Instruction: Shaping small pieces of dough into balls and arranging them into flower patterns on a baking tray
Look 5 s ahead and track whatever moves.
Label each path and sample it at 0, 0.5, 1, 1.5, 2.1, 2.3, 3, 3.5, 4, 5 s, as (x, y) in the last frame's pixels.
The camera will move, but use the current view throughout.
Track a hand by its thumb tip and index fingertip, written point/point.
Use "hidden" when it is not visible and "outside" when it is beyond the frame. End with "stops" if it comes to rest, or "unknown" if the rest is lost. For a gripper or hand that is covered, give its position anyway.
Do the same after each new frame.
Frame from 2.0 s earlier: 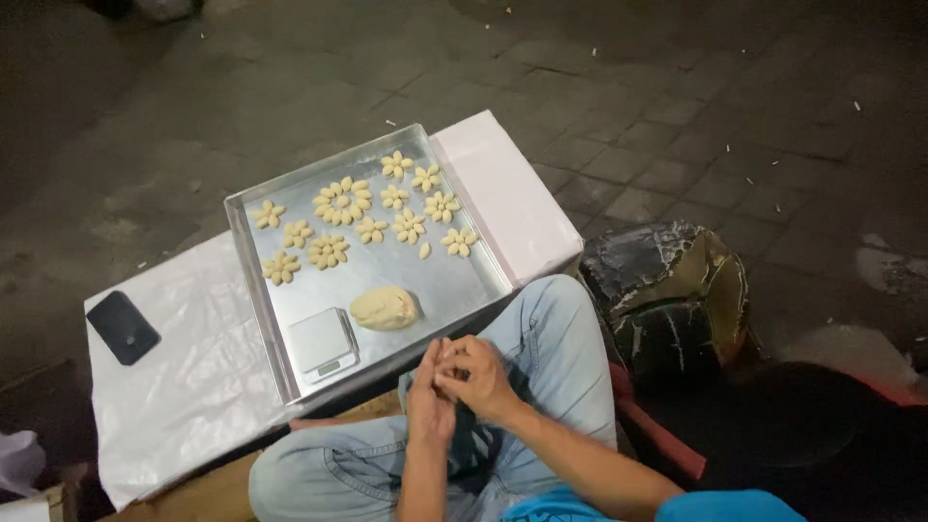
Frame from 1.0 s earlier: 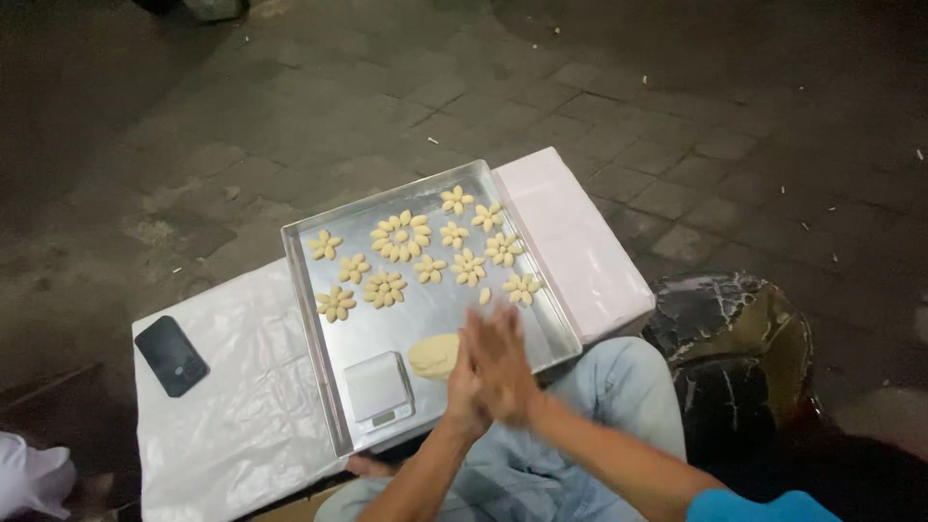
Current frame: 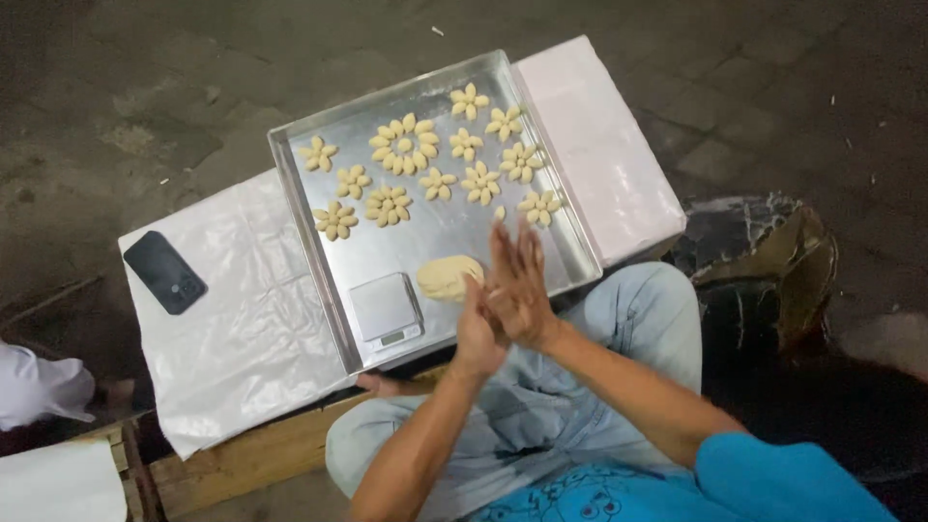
small dough piece: hidden hidden hidden hidden (460, 294) (481, 297) (505, 231) stops
left hand: (461, 262)/(513, 251) (493, 293)/(475, 256) (444, 272)/(467, 239) (451, 269)/(485, 243) (405, 267)/(445, 230) (410, 266)/(438, 240) (424, 255)/(429, 241) (426, 255)/(431, 241) (443, 287)/(434, 253) (478, 292)/(480, 265)
right hand: (491, 293)/(494, 232) (485, 277)/(486, 224) (478, 275)/(476, 228) (491, 250)/(483, 212) (458, 308)/(459, 285) (477, 300)/(487, 288) (507, 236)/(509, 226) (511, 238)/(510, 225) (486, 283)/(485, 260) (490, 298)/(490, 290)

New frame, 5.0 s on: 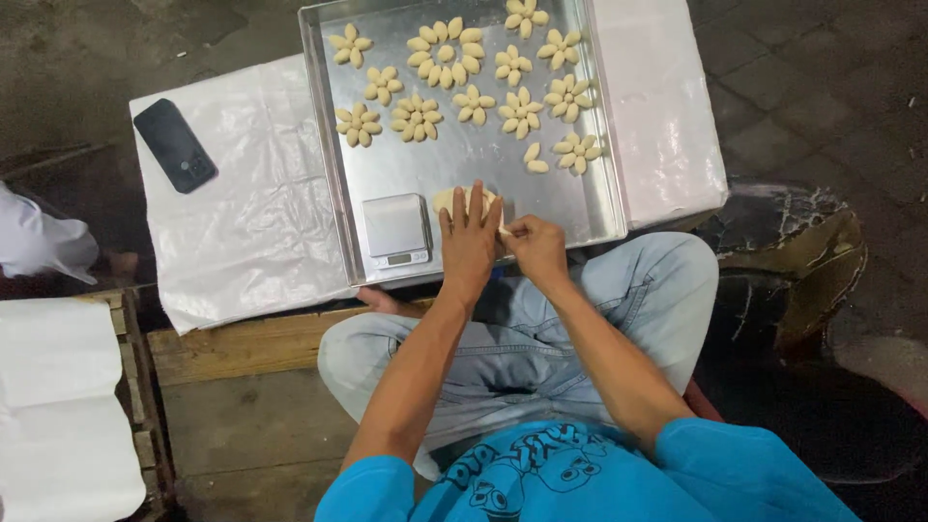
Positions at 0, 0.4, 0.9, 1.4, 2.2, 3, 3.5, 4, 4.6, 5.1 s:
small dough piece: (505, 229) (532, 224) (445, 210) (398, 217) (497, 286) hidden hidden hidden hidden hidden
left hand: (491, 224)/(500, 195) (500, 229)/(495, 186) (435, 212)/(440, 205) (389, 225)/(386, 220) (494, 277)/(503, 260) (488, 285)/(524, 270) (478, 361)/(474, 262) (492, 291)/(501, 259) (492, 295)/(519, 279) (529, 326)/(496, 286)
right hand: (503, 232)/(504, 225) (534, 225)/(537, 216) (554, 219)/(551, 211) (552, 232)/(547, 227) (501, 285)/(501, 269) (480, 329)/(484, 246) (508, 332)/(508, 238) (512, 318)/(502, 229) (492, 345)/(486, 267) (529, 297)/(521, 243)

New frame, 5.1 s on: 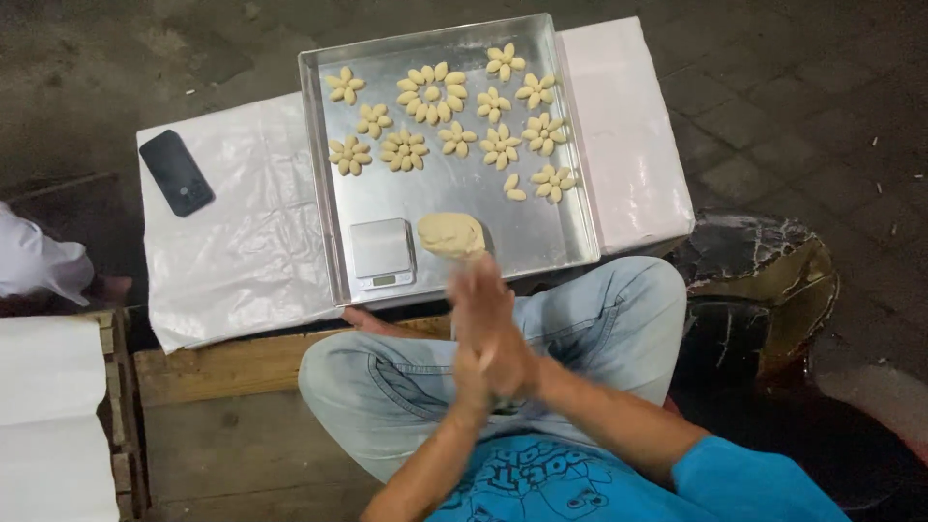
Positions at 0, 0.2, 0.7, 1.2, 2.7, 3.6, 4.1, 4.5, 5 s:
small dough piece: hidden hidden hidden (471, 276) (499, 181) stops
left hand: (504, 342)/(474, 305) (496, 329)/(477, 287) (452, 295)/(479, 252) (402, 252)/(461, 203) (493, 185)/(493, 175) (499, 192)/(499, 182) (502, 191)/(500, 182) (478, 194)/(479, 172) (464, 256)/(468, 218)
right hand: (499, 311)/(493, 261) (466, 310)/(465, 257) (518, 262)/(500, 208) (473, 269)/(472, 247) (581, 245)/(582, 241) (582, 246)/(581, 243) (582, 247)/(581, 244) (576, 250)/(577, 243) (479, 250)/(490, 228)

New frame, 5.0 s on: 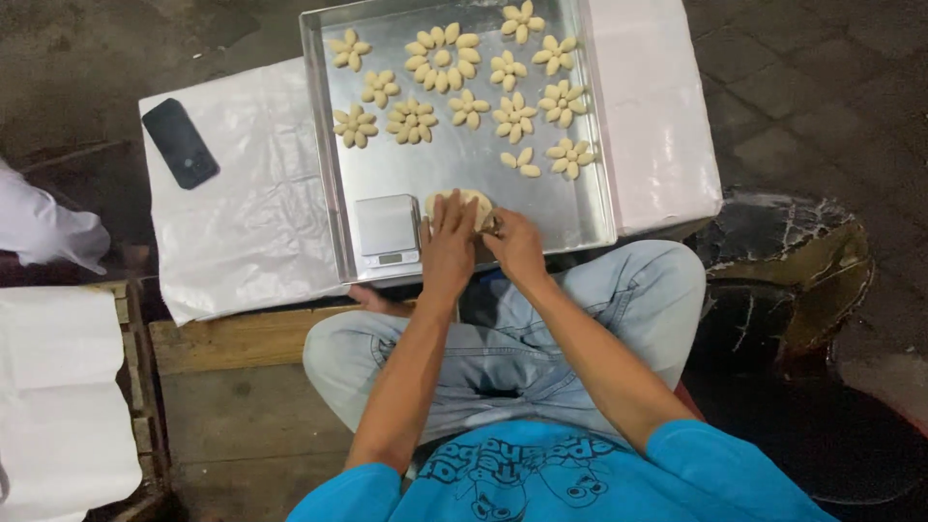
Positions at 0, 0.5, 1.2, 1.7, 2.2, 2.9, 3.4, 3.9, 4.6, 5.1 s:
small dough piece: hidden (490, 222) (512, 235) (434, 217) (389, 217) (495, 248) (501, 243) hidden hidden hidden
left hand: (468, 237)/(472, 197) (476, 227)/(482, 201) (508, 245)/(497, 213) (429, 216)/(431, 206) (384, 225)/(377, 210) (486, 239)/(485, 234) (477, 234)/(471, 198) (515, 282)/(509, 252) (425, 200)/(476, 202) (423, 241)/(482, 206)
right hand: (484, 231)/(496, 207) (489, 233)/(494, 223) (518, 247)/(517, 231) (552, 237)/(540, 238) (535, 242)/(529, 242) (489, 255)/(495, 239) (512, 247)/(517, 229) (474, 242)/(478, 203) (424, 278)/(422, 215) (446, 232)/(452, 177)

